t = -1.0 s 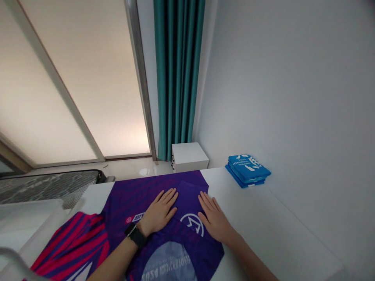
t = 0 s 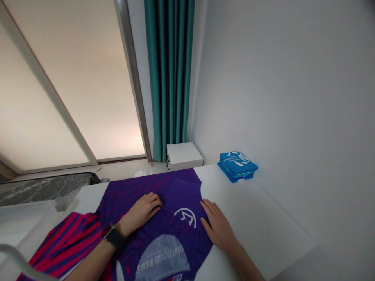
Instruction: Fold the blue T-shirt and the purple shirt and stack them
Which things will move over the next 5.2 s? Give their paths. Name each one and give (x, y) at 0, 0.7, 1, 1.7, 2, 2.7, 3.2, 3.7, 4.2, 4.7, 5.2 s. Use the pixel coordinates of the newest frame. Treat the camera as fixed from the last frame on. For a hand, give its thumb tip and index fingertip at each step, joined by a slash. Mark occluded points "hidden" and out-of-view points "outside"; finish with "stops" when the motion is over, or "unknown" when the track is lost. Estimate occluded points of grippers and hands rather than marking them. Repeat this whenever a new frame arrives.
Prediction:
left hand: (160, 207)/(161, 209) (161, 204)/(161, 210) (162, 202)/(163, 207) (164, 202)/(164, 204) (164, 199)/(165, 199) (161, 197)/(162, 195) (161, 197)/(162, 199) (160, 198)/(162, 199) (164, 200)/(169, 192) (172, 211)/(172, 196) (171, 211)/(172, 195)
right hand: (203, 218)/(200, 202) (205, 219)/(201, 203) (205, 218)/(202, 203) (205, 218)/(201, 204) (205, 219)/(201, 203) (204, 228)/(198, 210) (208, 229)/(201, 212) (204, 213)/(200, 200) (191, 213)/(193, 197) (176, 191)/(176, 181) (175, 195)/(177, 183)

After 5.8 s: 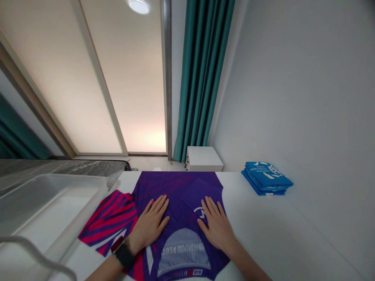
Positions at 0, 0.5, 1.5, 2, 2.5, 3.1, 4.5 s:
purple shirt with pink stripes: (171, 213) (172, 217) (172, 219) (172, 220) (173, 221) (174, 220) (175, 217)
left hand: (168, 218)/(171, 201) (169, 224)/(172, 206) (119, 227)/(121, 210) (116, 230)/(118, 212) (146, 229)/(151, 211) (124, 214)/(123, 217) (137, 199)/(142, 196)
right hand: (199, 219)/(201, 201) (201, 226)/(203, 206) (165, 230)/(165, 210) stops

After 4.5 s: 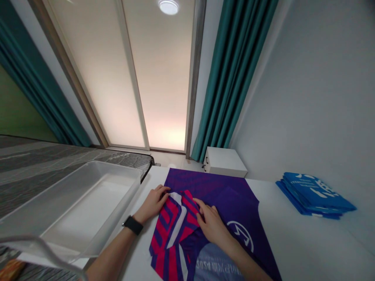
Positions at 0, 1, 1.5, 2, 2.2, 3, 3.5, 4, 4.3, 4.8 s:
left hand: (168, 194)/(172, 192) (165, 194)/(168, 195) (164, 193)/(167, 193) (164, 193)/(166, 192) (164, 192)/(166, 191) (164, 192)/(166, 191) (164, 193)/(166, 191) (164, 192)/(167, 194) (164, 193)/(167, 194) (173, 203)/(176, 191)
right hand: (200, 214)/(192, 200) (205, 210)/(206, 212) (206, 203)/(201, 197) (215, 203)/(209, 199) (211, 201)/(206, 198) (184, 183)/(183, 183) (186, 182)/(183, 177) (194, 189)/(191, 182) (197, 190)/(192, 185) (183, 196)/(181, 184)

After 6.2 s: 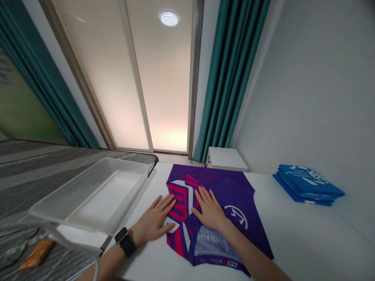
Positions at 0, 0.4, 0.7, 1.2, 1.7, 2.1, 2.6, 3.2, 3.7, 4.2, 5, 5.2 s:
left hand: (173, 226)/(178, 201) (168, 237)/(174, 206) (171, 227)/(175, 203) (181, 228)/(186, 206) (175, 231)/(172, 231) (168, 231)/(168, 236) (165, 208)/(166, 211) (170, 180)/(169, 184) (169, 181)/(167, 185) (190, 196)/(193, 186) (195, 239)/(200, 215) (192, 243)/(197, 216)
right hand: (192, 208)/(195, 191) (192, 208)/(195, 191) (191, 216)/(193, 198) (217, 225)/(217, 206) (226, 229)/(225, 211) stops

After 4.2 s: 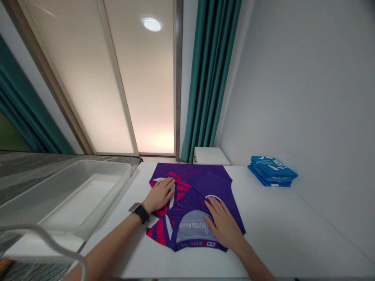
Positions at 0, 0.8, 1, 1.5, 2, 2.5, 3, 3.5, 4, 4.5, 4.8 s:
purple shirt with pink stripes: (192, 202) (193, 203) (192, 203) (191, 213) (192, 213) (191, 215) (191, 214) (191, 214) (191, 215) (191, 217) (191, 218)
left hand: (173, 191)/(176, 181) (176, 229)/(181, 206) (174, 232)/(178, 208) (172, 256)/(177, 222) (179, 244)/(185, 217) (174, 200)/(178, 195) (171, 182)/(174, 184) (170, 181)/(174, 183) (179, 215)/(186, 201) unknown
right hand: (206, 217)/(205, 202) (203, 221)/(204, 202) (201, 225)/(202, 204) (203, 245)/(202, 218) (197, 235)/(196, 211) (196, 241)/(196, 216) (196, 240)/(196, 215) unknown

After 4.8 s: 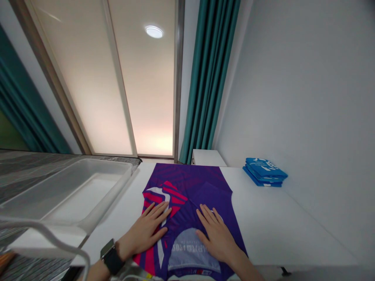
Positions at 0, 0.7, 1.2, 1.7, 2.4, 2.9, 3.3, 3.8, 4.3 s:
purple shirt with pink stripes: (188, 213) (188, 213) (189, 216) (188, 210) (188, 207) (188, 208) (188, 206) (188, 198) (188, 199)
left hand: (165, 228)/(174, 209) (163, 200)/(167, 189) (160, 199)/(164, 189) (157, 174)/(160, 172) (155, 162)/(156, 163) (156, 162)/(156, 164) (157, 161)/(157, 163) (183, 177)/(183, 180) (183, 181)/(184, 183)
right hand: (197, 231)/(196, 211) (211, 201)/(212, 190) (212, 203)/(212, 192) (200, 189)/(199, 182) stops

